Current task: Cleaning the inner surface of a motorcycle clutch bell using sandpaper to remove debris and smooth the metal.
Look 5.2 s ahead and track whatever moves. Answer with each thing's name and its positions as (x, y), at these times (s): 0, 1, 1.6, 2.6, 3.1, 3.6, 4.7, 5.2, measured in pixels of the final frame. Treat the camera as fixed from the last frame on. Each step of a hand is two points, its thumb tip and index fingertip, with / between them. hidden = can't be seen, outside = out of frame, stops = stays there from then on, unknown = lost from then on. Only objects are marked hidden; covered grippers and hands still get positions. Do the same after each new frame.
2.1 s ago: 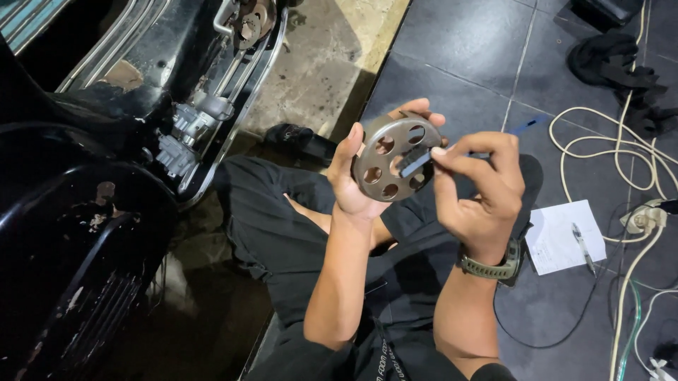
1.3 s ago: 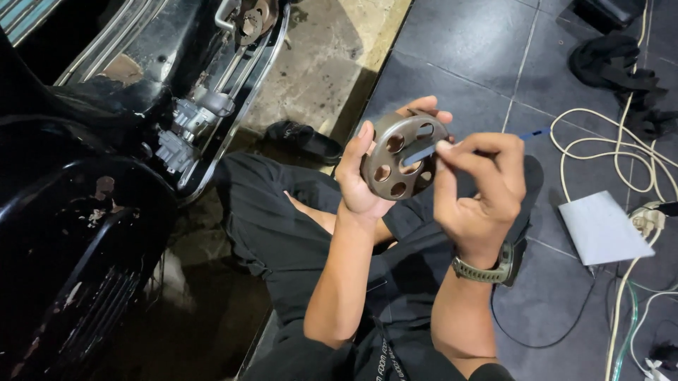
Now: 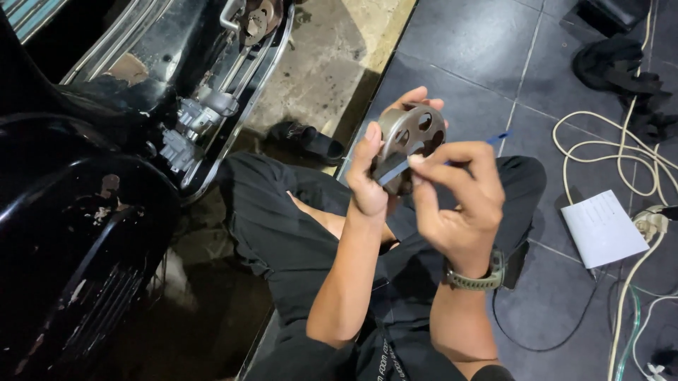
round metal clutch bell with holes: (410, 146) (412, 146) (412, 145) (414, 146) (403, 146) (404, 148) (394, 145) (376, 143)
small blue-handled brush: (400, 168) (397, 172) (402, 169) (420, 156) (392, 178) (412, 164) (449, 164) (413, 183)
left hand: (373, 131)/(420, 94) (378, 131)/(424, 96) (378, 129)/(425, 96) (383, 128)/(426, 93) (359, 120)/(419, 97) (362, 116)/(422, 97) (346, 117)/(409, 88) (320, 139)/(371, 80)
right hand: (420, 180)/(417, 164) (414, 183)/(413, 169) (422, 182)/(420, 166) (434, 165)/(436, 156) (414, 188)/(409, 172) (431, 176)/(428, 160) (465, 168)/(465, 156) (434, 187)/(427, 172)

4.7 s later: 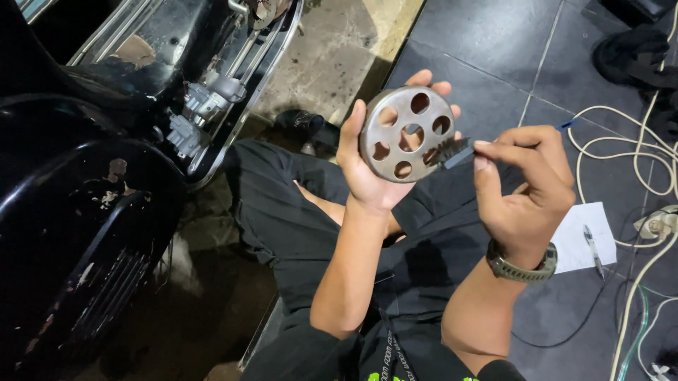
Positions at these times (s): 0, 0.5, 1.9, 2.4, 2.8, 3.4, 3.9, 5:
round metal clutch bell with holes: (408, 134) (389, 132) (377, 119) (376, 124) (380, 129) (378, 132) (390, 112) (392, 126)
small blue-handled brush: (464, 155) (426, 173) (453, 140) (432, 144) (420, 171) (425, 167) (457, 143) (422, 170)
left hand: (359, 105)/(425, 76) (332, 127)/(386, 67) (324, 119)/(341, 77) (318, 120)/(345, 76) (320, 130)/(353, 73) (317, 133)/(356, 70) (326, 117)/(347, 72) (333, 122)/(380, 68)
right hand: (480, 159)/(482, 147) (448, 179)/(441, 163) (469, 145)/(458, 134) (448, 152)/(436, 142) (434, 177)/(426, 169) (443, 174)/(431, 163) (468, 160)/(467, 143) (441, 184)/(435, 165)

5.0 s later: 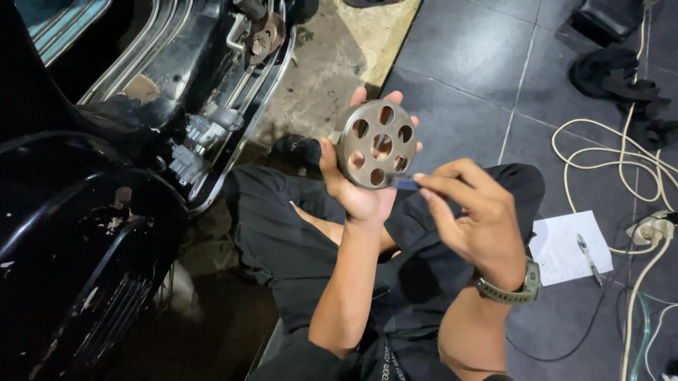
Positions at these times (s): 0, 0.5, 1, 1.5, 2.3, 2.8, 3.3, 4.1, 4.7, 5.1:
round metal clutch bell with holes: (378, 144) (382, 149) (379, 150) (374, 152) (376, 156) (378, 155) (384, 160) (388, 160) (385, 158) (382, 159)
small blue-handled brush: (408, 184) (402, 192) (406, 192) (405, 192) (427, 171) (424, 181) (431, 176) (461, 156) (422, 172) (423, 168)
left hand: (322, 143)/(364, 92) (326, 146)/(373, 94) (322, 148)/(374, 94) (316, 148)/(367, 96) (320, 146)/(379, 100) (323, 149)/(377, 100) (331, 155)/(384, 106) (332, 153)/(388, 107) (331, 156)/(381, 105) (325, 163)/(374, 103)
right hand: (427, 197)/(419, 179) (422, 205)/(413, 188) (426, 204)/(417, 188) (422, 205)/(415, 188) (443, 187)/(439, 170) (434, 196)/(434, 186) (435, 192)/(442, 186) (460, 174)/(469, 162) (434, 186)/(436, 168) (436, 167)/(433, 160)

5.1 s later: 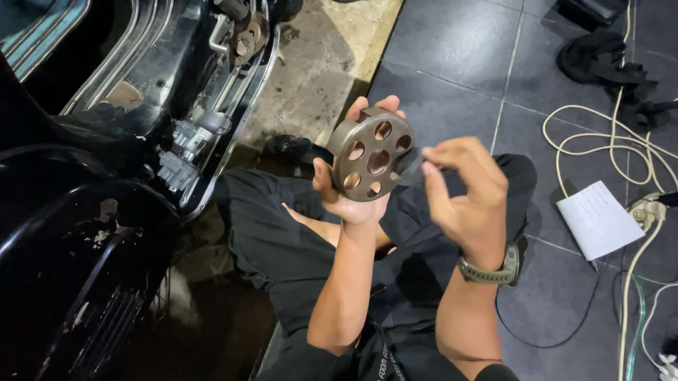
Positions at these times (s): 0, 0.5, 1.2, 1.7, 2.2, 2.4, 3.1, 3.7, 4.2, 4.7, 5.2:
small blue-handled brush: (414, 164) (429, 158) (432, 165) (417, 167) (430, 155) (421, 166) (433, 154) (433, 151) (434, 148) (424, 155) (429, 158)
left hand: (314, 163)/(363, 99) (307, 163)/(359, 98) (306, 161)/(358, 98) (315, 167)/(366, 100) (310, 169)/(359, 101) (311, 167)/(359, 99) (305, 172)/(353, 101) (298, 166)/(343, 101) (298, 161)/(343, 99) (306, 153)/(353, 98) (317, 151)/(359, 94)
right hand: (427, 162)/(424, 155) (444, 153)/(437, 146) (439, 160)/(435, 154) (428, 163)/(426, 159) (441, 152)/(437, 148) (432, 160)/(429, 156) (447, 153)/(443, 146) (446, 151)/(439, 144) (446, 149)/(440, 141) (436, 158)/(429, 148) (438, 156)/(435, 148)

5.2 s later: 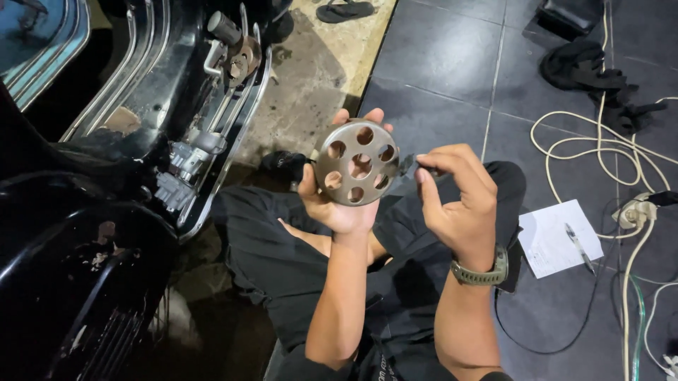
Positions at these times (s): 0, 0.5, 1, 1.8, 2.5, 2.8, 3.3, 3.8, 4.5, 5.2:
small blue-handled brush: (411, 167) (432, 154) (404, 164) (402, 167) (417, 157) (429, 156) (422, 156) (413, 161) (401, 180) (398, 183)
right hand: (420, 165)/(416, 157) (442, 151)/(441, 147) (415, 161)/(415, 156) (412, 163)/(411, 158) (427, 155)/(421, 150) (438, 155)/(429, 150) (433, 156)/(426, 150) (424, 160)/(415, 156) (415, 177)/(407, 177) (412, 182)/(404, 179)

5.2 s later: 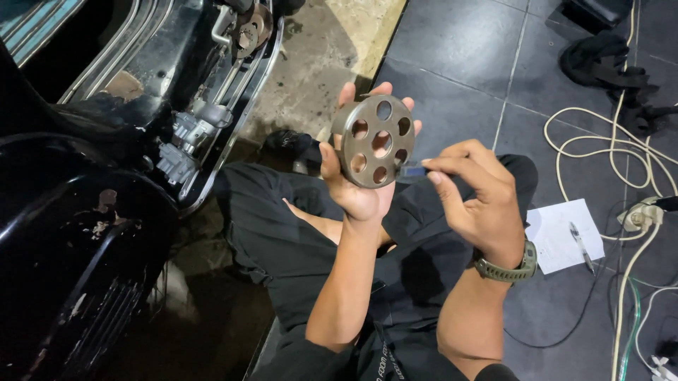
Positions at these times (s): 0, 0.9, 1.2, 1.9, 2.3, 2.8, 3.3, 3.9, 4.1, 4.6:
round metal clutch bell with holes: (376, 141) (382, 141) (379, 142) (382, 144) (385, 138) (395, 146) (382, 144) stops
left hand: (319, 144)/(348, 85) (331, 142)/(361, 85) (329, 146)/(361, 86) (332, 150)/(361, 90) (332, 145)/(363, 81) (344, 152)/(376, 92) (327, 151)/(359, 88) stops
right hand: (432, 170)/(423, 167) (430, 173)/(422, 168) (435, 173)/(425, 168) (429, 179)/(419, 176) (435, 177)/(425, 171) (435, 172)/(427, 161) (428, 180)/(419, 172) (425, 175)/(415, 165) (427, 185)/(419, 175) (432, 182)/(419, 169)

